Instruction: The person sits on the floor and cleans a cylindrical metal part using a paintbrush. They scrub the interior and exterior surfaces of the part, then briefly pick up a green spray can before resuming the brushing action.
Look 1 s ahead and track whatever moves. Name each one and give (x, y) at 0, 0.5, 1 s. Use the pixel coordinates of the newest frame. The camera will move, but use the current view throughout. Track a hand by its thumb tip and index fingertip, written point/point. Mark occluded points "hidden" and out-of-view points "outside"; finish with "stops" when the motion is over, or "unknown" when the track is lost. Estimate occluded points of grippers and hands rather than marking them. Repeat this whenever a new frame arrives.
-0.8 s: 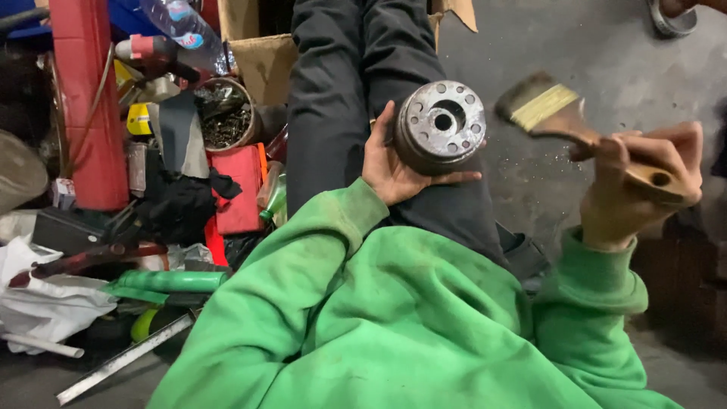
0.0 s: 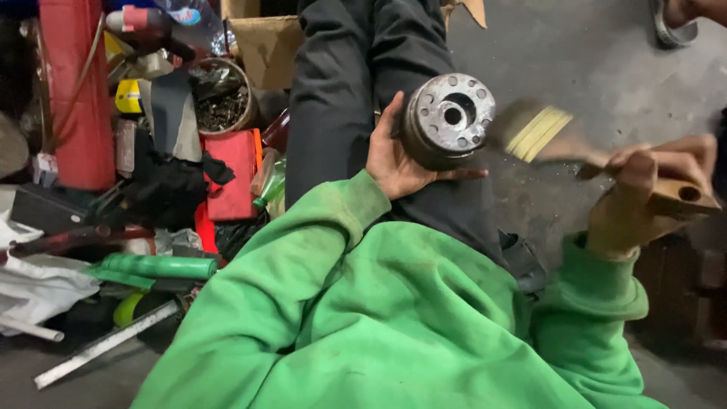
left hand: (401, 94)/(458, 94) (401, 91)/(459, 95) (397, 95)/(441, 76)
right hand: (642, 155)/(633, 169) (685, 128)/(656, 138) (596, 127)/(589, 134)

